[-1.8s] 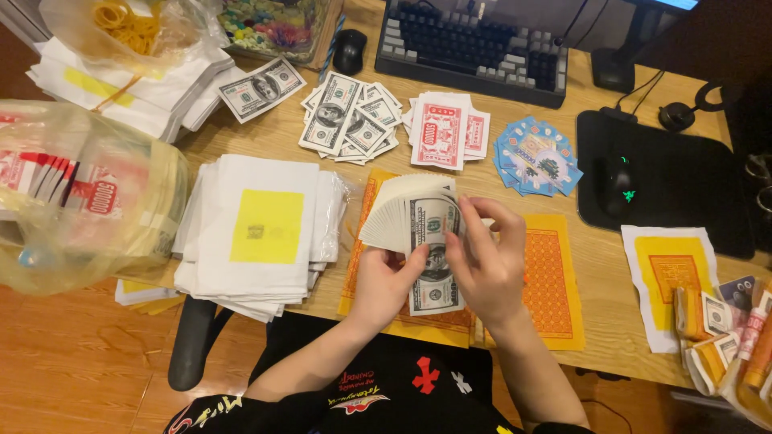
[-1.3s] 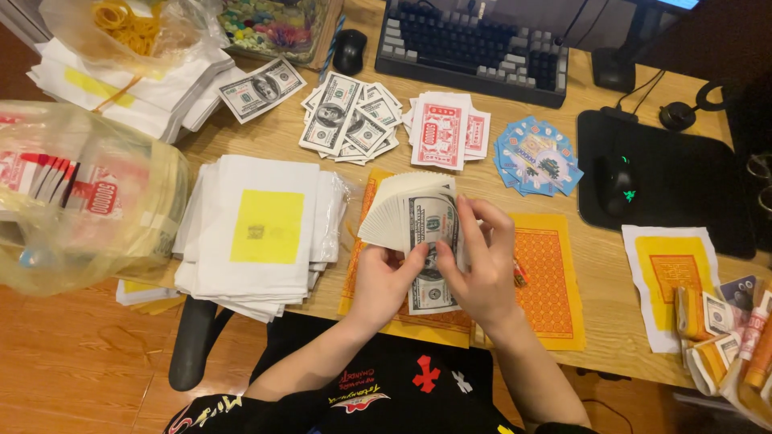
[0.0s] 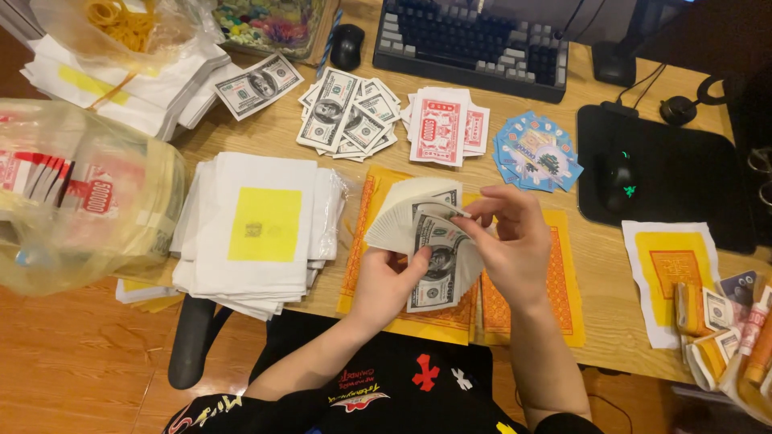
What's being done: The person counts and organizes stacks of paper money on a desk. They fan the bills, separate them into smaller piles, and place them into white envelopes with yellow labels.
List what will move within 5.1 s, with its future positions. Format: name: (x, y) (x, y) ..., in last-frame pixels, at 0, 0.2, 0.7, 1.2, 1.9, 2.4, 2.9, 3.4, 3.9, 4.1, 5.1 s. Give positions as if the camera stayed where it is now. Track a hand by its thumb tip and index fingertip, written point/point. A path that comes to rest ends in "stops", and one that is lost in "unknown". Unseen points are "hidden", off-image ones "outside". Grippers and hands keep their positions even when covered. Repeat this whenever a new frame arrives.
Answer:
small bundle of hundred-dollar bills: hidden hidden hidden hidden (433, 249) (432, 259) (426, 265) (426, 265) (427, 260) (435, 237) (338, 120)
left hand: (427, 256)/(419, 233) (428, 255)/(419, 231) (430, 254)/(421, 230) (430, 255)/(423, 238) (404, 244)/(392, 242) (414, 221)/(421, 216) (414, 220)/(411, 210) (415, 225)/(418, 218) (411, 230)/(402, 200) (434, 270)/(441, 220) (348, 133)/(355, 125)
right hand: (453, 217)/(483, 189) (453, 219)/(478, 188) (457, 216)/(471, 178) (456, 214)/(467, 192) (451, 221)/(468, 192) (454, 232)/(466, 195) (445, 239)/(455, 198) (443, 240)/(453, 200) (446, 236)/(456, 199) (453, 233)/(465, 196) (501, 201)/(515, 165)

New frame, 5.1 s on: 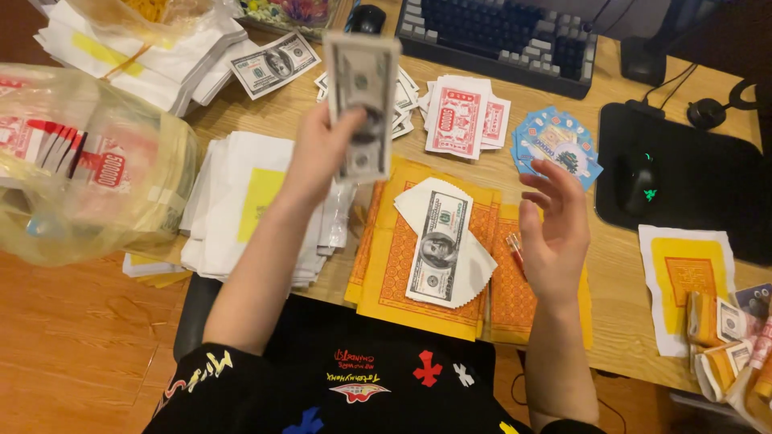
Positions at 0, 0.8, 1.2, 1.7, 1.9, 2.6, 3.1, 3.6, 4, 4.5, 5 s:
small bundle of hundred-dollar bills: (361, 108) (516, 132) (521, 135) (504, 132) (464, 130) (362, 100) stops
left hand: (369, 122)/(376, 114) (369, 96)/(351, 90) (352, 106)/(351, 104) (407, 79)/(401, 81) (451, 98)/(457, 73) (346, 71)/(355, 52) (425, 152)/(432, 137) (447, 275)/(450, 261) (449, 312)/(466, 259) (459, 301)/(469, 243) (459, 314)/(467, 254)
right hand: (523, 202)/(542, 165) (511, 166)/(510, 157) (517, 168)/(517, 161) (503, 164)/(501, 156) (466, 164)/(464, 159) (492, 163)/(483, 155) (487, 188)/(477, 173) (457, 221)/(452, 188) (478, 234)/(477, 208) (490, 224)/(481, 198) (491, 228)/(481, 206)

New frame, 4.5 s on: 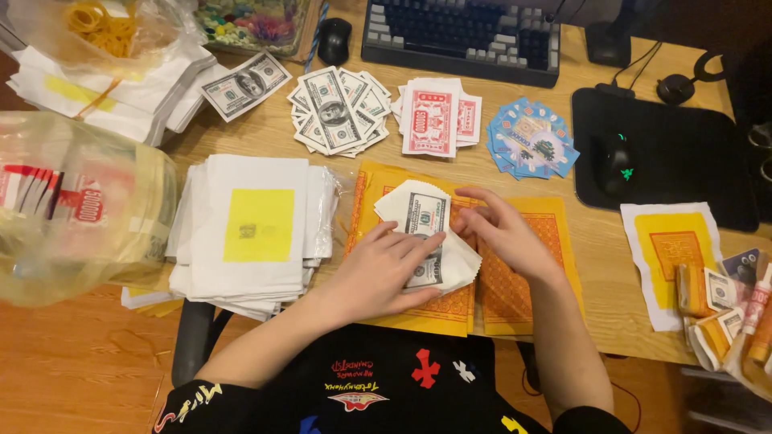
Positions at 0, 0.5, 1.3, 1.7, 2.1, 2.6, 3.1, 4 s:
fanned stack of hundred-dollar bills: (426, 239) (426, 244) (426, 245) (434, 233) (444, 235) (452, 243) stops
left hand: (439, 293)/(443, 234) (441, 306)/(442, 246) (405, 269)/(428, 252) (402, 243)/(384, 214) (426, 222)/(420, 226) (415, 206)/(421, 200) (414, 206)/(411, 194) (413, 202)/(428, 196)
right hand: (465, 214)/(454, 190) (467, 218)/(455, 198) (445, 210)/(438, 201) (443, 224)/(454, 179) (446, 233)/(446, 219) (452, 237)/(448, 227) (452, 241)/(445, 229) (447, 246)/(440, 231)

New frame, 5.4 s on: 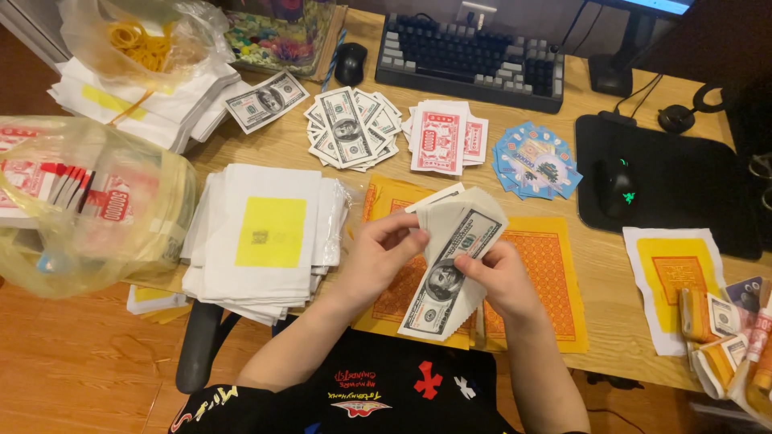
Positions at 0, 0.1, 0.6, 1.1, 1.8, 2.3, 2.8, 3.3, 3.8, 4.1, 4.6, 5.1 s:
fanned stack of hundred-dollar bills: (452, 260) (452, 261) (450, 257) (448, 257) (446, 258) (446, 258) (444, 265) (448, 270) (453, 289) (455, 287) (459, 275) (460, 267)
small bundle of hundred-dollar bills: hidden hidden hidden hidden hidden hidden (427, 213) (433, 235) (442, 242) (460, 244) (497, 241) (519, 234)
left hand: (430, 234)/(435, 224) (426, 224)/(432, 228) (416, 212)/(421, 217) (420, 221)/(421, 206) (415, 220)/(404, 197) (418, 223)/(420, 214) (422, 243)/(408, 221) (428, 271)/(441, 250) (439, 282)/(448, 267) (444, 286)/(452, 269) (443, 276)/(447, 262) (439, 272)/(447, 255)
right hand: (450, 261)/(444, 249) (451, 260)/(445, 247) (452, 253)/(448, 243) (450, 253)/(446, 242) (448, 257)/(444, 246) (448, 257)/(444, 246) (452, 266)/(450, 247) (481, 268)/(454, 235) (439, 255)/(435, 230) (454, 239)/(429, 221) (499, 233)/(493, 193) (543, 226)/(535, 184)

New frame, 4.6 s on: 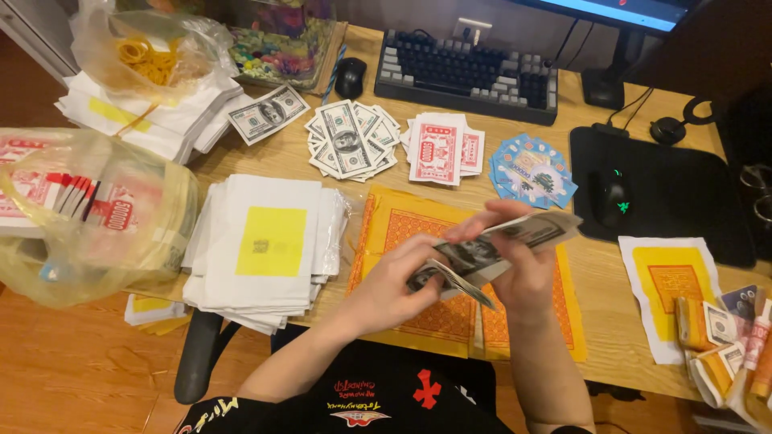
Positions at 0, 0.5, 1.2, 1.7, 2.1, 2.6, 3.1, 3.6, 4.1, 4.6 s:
fanned stack of hundred-dollar bills: (458, 280) (459, 272) (431, 263) (440, 265) (405, 263) (351, 227) (269, 189) (385, 215) (424, 237) (422, 238)
small bundle of hundred-dollar bills: (495, 246) (516, 239) (512, 222) (525, 219) (491, 205) (419, 214) (352, 130) (346, 140) stops
left hand: (442, 281)/(447, 267) (439, 277)/(446, 260) (440, 235)/(443, 216) (446, 235)/(452, 222) (397, 248)/(403, 235) (346, 215)/(341, 197) (255, 179)/(253, 169) (369, 200)/(366, 193) (387, 201)/(390, 193) (382, 201)/(387, 201)
right hand: (497, 238)/(490, 199) (539, 231)/(531, 190) (515, 243)/(518, 169) (522, 225)/(524, 169) (480, 191)/(474, 177) (431, 224)/(421, 212) (384, 128)/(393, 124) (386, 210)/(385, 196) (428, 230)/(431, 221) (426, 231)/(425, 219)

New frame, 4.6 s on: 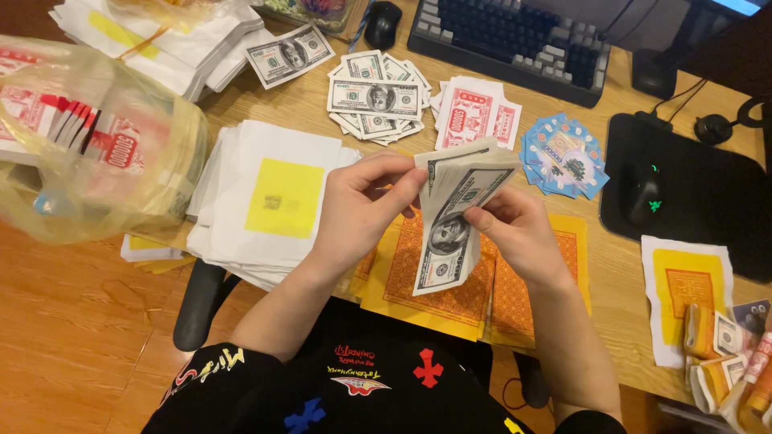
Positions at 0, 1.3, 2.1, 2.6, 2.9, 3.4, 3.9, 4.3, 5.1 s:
left hand: (422, 173)/(427, 173) (421, 163)/(422, 160) (424, 174)/(421, 140) (429, 171)/(438, 172) (421, 165)/(421, 162) (421, 168)/(428, 165) (423, 168)/(425, 171) (426, 178)/(438, 167) (430, 178)/(433, 177)

